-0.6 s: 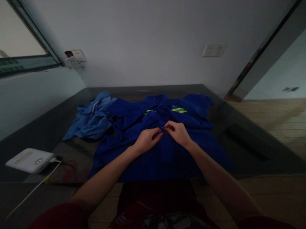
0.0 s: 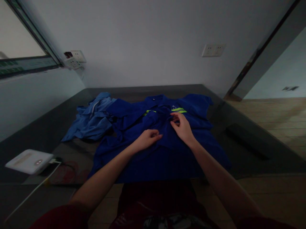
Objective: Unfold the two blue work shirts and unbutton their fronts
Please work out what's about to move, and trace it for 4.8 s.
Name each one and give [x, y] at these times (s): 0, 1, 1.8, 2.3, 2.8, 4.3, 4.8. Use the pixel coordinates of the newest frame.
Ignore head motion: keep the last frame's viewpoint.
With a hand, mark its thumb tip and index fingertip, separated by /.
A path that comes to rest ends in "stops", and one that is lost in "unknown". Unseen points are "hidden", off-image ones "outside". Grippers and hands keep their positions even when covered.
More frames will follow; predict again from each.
left hand: [163, 135]/[155, 140] [160, 130]/[157, 136] [160, 129]/[154, 133] [161, 134]/[156, 139] [161, 135]/[156, 139] [158, 137]/[158, 137] [156, 129]/[158, 132]
right hand: [172, 121]/[171, 115] [158, 134]/[161, 130] [159, 131]/[164, 128] [160, 132]/[163, 130] [161, 132]/[164, 132] [162, 134]/[155, 126] [161, 133]/[159, 130]

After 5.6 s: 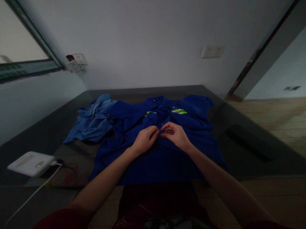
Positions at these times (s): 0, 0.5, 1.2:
left hand: [158, 132]/[158, 137] [148, 122]/[146, 129] [146, 206]/[161, 179]
right hand: [160, 136]/[161, 131] [161, 132]/[164, 132] [192, 111]/[193, 110]

